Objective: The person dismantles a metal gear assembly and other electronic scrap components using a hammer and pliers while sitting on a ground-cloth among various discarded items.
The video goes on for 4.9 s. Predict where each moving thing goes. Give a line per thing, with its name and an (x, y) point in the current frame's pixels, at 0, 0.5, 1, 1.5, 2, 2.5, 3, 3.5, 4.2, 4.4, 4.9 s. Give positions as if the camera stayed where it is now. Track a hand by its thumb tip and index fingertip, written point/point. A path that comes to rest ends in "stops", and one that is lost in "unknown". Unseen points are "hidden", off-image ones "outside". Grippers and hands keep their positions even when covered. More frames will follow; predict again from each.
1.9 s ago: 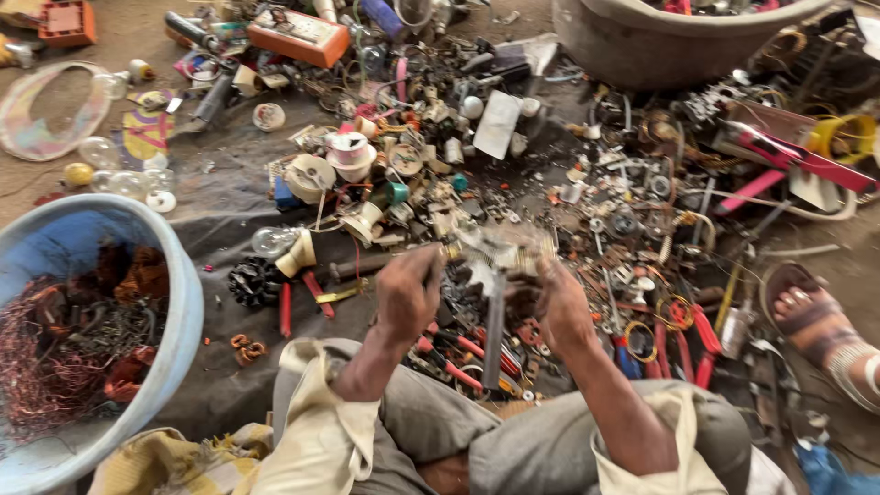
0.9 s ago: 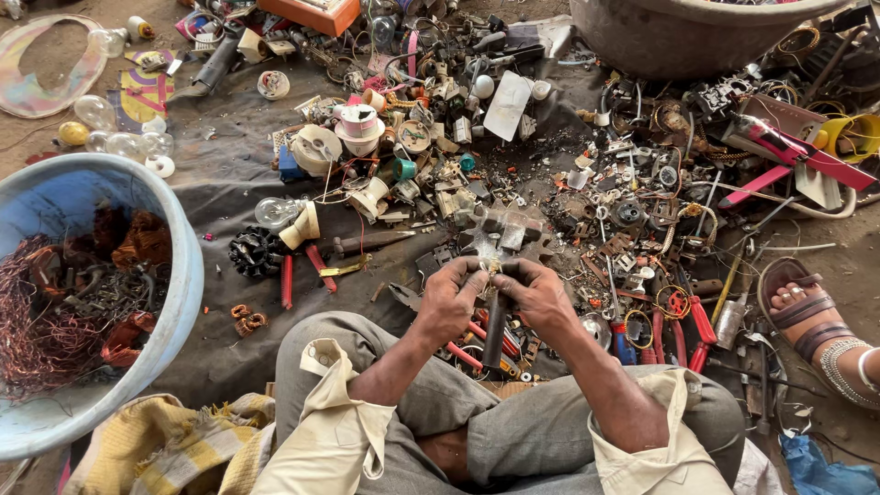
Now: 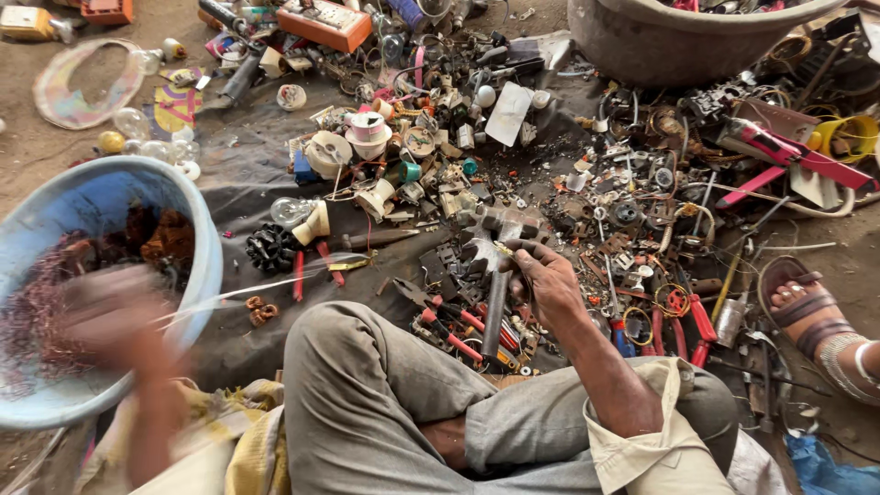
small star-shaped motor rotor: (506, 253) (514, 257) (500, 266) (450, 264) (475, 273) (473, 281) (470, 289) (488, 299) (485, 287) (529, 269) (518, 292)
left hand: (361, 246)/(370, 258) (453, 297)/(432, 270) (492, 250)/(499, 241) (434, 242)/(449, 250) (460, 242)/(469, 249) (392, 219)/(401, 222) (440, 225)/(452, 232) (461, 232)/(441, 218) (492, 283)/(474, 281) (484, 255)/(472, 266) (496, 260)/(492, 272)
right hand: (523, 251)/(509, 244) (534, 257)/(516, 247) (502, 281)/(502, 257) (513, 274)/(513, 275) (473, 296)/(483, 291) (509, 292)/(501, 300) (476, 310)/(475, 281) (500, 275)/(489, 282) (502, 278)/(494, 289) (531, 251)/(518, 260) (513, 274)/(507, 276)

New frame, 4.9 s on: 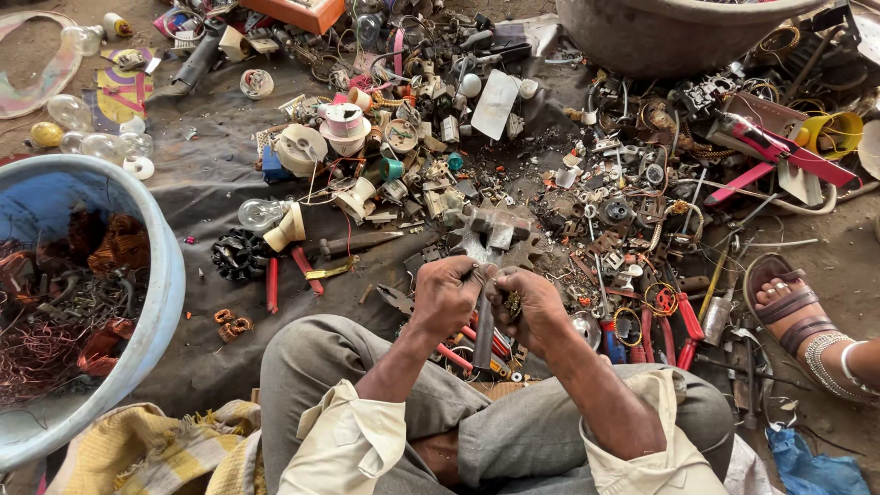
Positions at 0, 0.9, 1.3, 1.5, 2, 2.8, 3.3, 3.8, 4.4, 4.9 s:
steel hammer: (487, 302) (487, 302) (487, 302) (487, 302) (487, 302) (487, 302) (487, 302) (487, 302) (487, 302) (486, 274)
small star-shaped motor rotor: (509, 297) (510, 271) (506, 274) (509, 264) (514, 274) (506, 271) (514, 269) (472, 222) (456, 224) (448, 226)
short piece of winding wire: hidden (494, 269) (490, 274) (497, 273) (496, 273) (494, 272) (476, 252) (458, 232) (444, 233) (434, 236)
left hand: (488, 267)/(483, 278) (481, 273)/(487, 273) (479, 274)/(480, 269) (490, 278)/(490, 271) (514, 291)/(497, 306) (490, 269)/(488, 292) (498, 278)/(486, 304) (446, 232)/(439, 261) (437, 231)/(434, 258) (433, 236)/(441, 248)
right hand: (503, 279)/(497, 280) (524, 258)/(504, 279) (508, 281)/(501, 278) (513, 271)/(499, 261) (521, 258)/(505, 267) (519, 259)/(501, 257) (528, 253)/(515, 259) (538, 260)/(518, 265) (677, 87)/(657, 92) (500, 282)/(502, 290)

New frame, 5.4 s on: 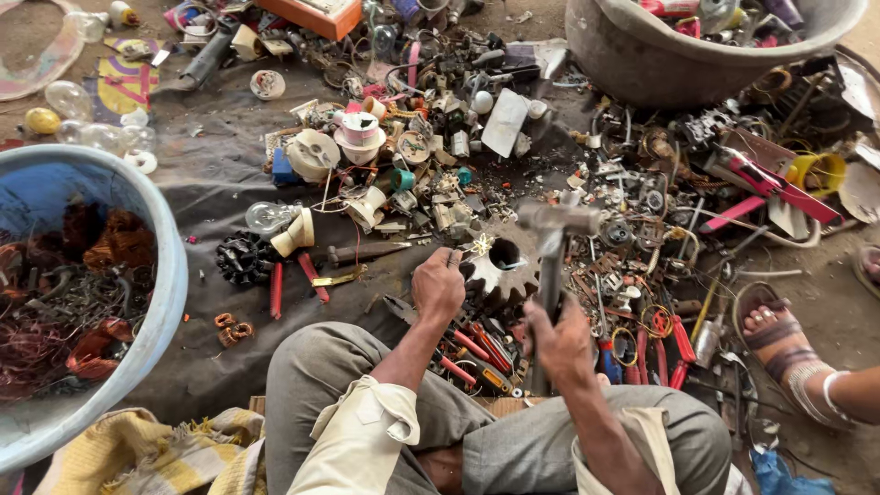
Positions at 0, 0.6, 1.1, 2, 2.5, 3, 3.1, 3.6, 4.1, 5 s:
steel hammer: (551, 268) (511, 273) (511, 275) (527, 290) (526, 314) (526, 314) (526, 314) (525, 289) (535, 267) (537, 269)
small star-shaped motor rotor: (481, 245) (475, 247) (472, 240) (487, 237) (534, 283) (520, 284) (520, 281) (481, 254) stops
short piece of winding wire: (463, 252) hidden hidden (472, 247) (517, 291) (499, 279) (499, 277) (463, 254) stops
left hand: (458, 248)/(457, 259) (458, 251)/(456, 262) (459, 253)/(456, 264) (465, 246)/(465, 250) (507, 293)/(509, 293) (486, 264)/(487, 267) (484, 262)/(485, 265) (453, 248)/(449, 255) (457, 249)/(455, 259) (460, 251)/(457, 264)
right hand: (530, 302)/(535, 301) (510, 301)/(520, 303) (508, 300)/(514, 304) (517, 303)/(517, 312) (551, 266)/(534, 266) (535, 270)/(520, 268) (536, 270)/(519, 266) (522, 293)/(513, 300) (526, 298)/(539, 283) (531, 298)/(555, 265)

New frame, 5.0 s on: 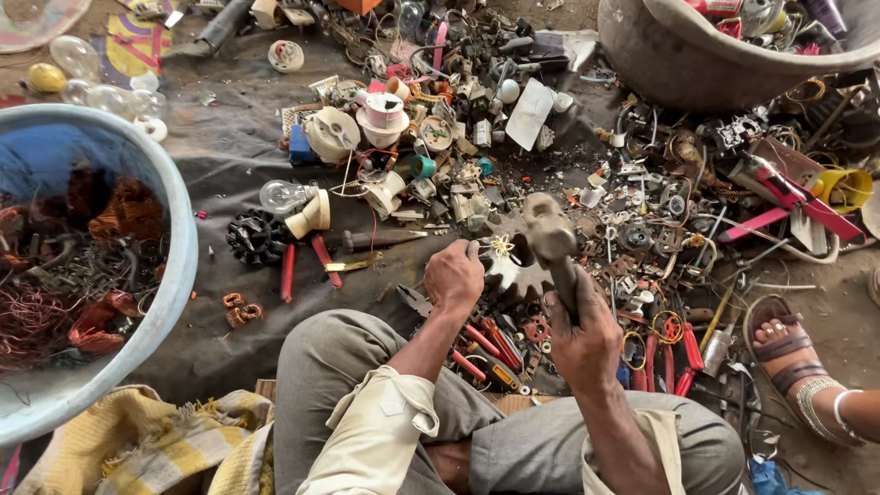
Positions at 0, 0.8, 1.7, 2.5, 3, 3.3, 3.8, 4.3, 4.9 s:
steel hammer: (561, 271) (548, 273) (553, 309) stops
small star-shaped motor rotor: (500, 246) (506, 245) (540, 242) (578, 281) (686, 217) (783, 161) hidden hidden hidden
short piece of winding wire: (484, 247) hidden (516, 245) hidden hidden (434, 411) (454, 459) outside outside
left hand: (475, 245)/(471, 258) (476, 247)/(469, 251) (496, 247)/(499, 243) (483, 358)/(493, 363) (430, 365)/(443, 377) (410, 406)/(426, 419) (446, 457)/(452, 457) (473, 492)/outside outside
right hand: (551, 299)/(578, 267) (539, 303)/(553, 279) (560, 279)/(553, 269) (606, 269)/(579, 263) (520, 363)/(514, 350) (690, 248)/(679, 247) (466, 460)/(457, 433) outside/(467, 487) outside

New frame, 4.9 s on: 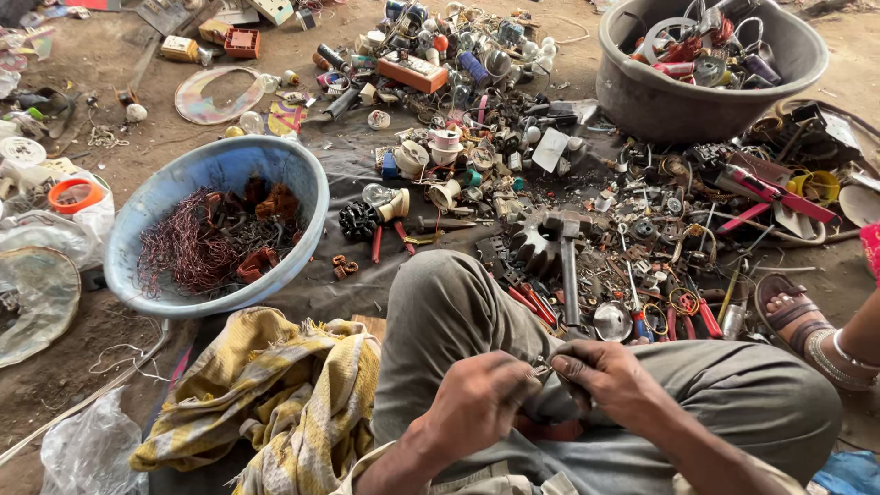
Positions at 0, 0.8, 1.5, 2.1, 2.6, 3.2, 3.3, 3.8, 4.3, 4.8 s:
steel hammer: (568, 264) (568, 264) (568, 264) (562, 251) (545, 260) (561, 231) (570, 215) (581, 207) (568, 210) (561, 216)
round metal bulb socket: hidden hidden hidden (486, 119) (509, 212) (508, 220) (512, 220) stops
left hand: (531, 386)/(528, 375) (235, 294)/(220, 283) (482, 150)/(475, 135) (491, 123)/(488, 131) (502, 204)/(500, 205) (511, 223)/(503, 225) (511, 226)/(501, 225) (514, 225)/(507, 224) (519, 224)/(511, 219) (516, 228)/(508, 215)
right hand: (553, 363)/(552, 373) (595, 262)/(581, 228) (560, 289)/(552, 264) (555, 306)/(547, 289) (535, 276)/(556, 272) (557, 244)/(556, 244) (563, 235)/(569, 218) (566, 234)/(573, 218) (557, 234)/(566, 217) (559, 238)/(564, 229)

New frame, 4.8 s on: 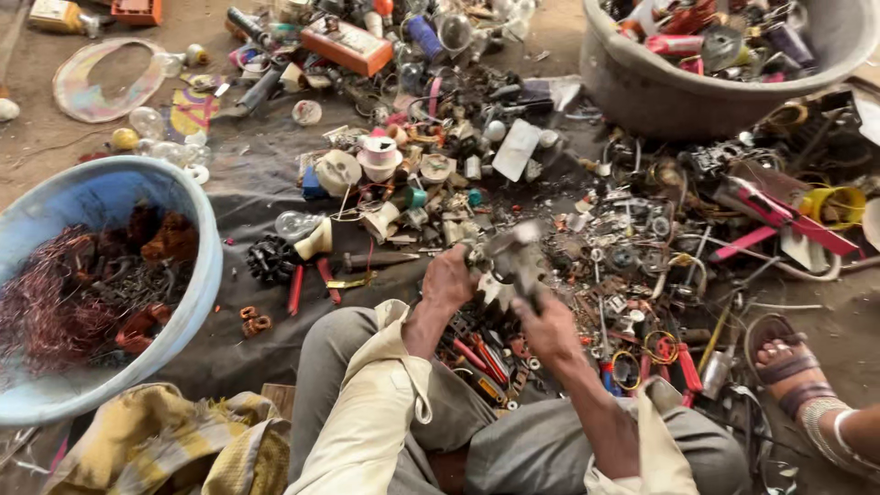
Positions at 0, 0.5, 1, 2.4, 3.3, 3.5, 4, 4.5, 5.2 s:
steel hammer: (523, 275) (540, 307) (532, 335) stops
round metal bulb socket: (476, 257) (468, 259) (495, 279) (502, 286) (534, 277) (528, 282) (540, 278) (525, 280) (506, 283)
broken metal socket fragment: hidden hidden hidden hidden hidden hidden (497, 257) (436, 236) hidden
left hand: (476, 270)/(466, 254) (462, 250)/(462, 247) (479, 268)/(481, 266) (479, 283)/(494, 275) (501, 267)/(491, 258) (499, 267)/(493, 265) (484, 249)/(479, 245) (456, 244)/(452, 234) (501, 270)/(500, 273)
right hand: (522, 295)/(531, 279) (528, 304)/(527, 310) (511, 288)/(516, 272) (506, 294)/(515, 267) (538, 291)/(541, 268) (535, 288)/(540, 264) (556, 273)/(544, 261) (514, 284)/(516, 284) (515, 295)/(510, 276)

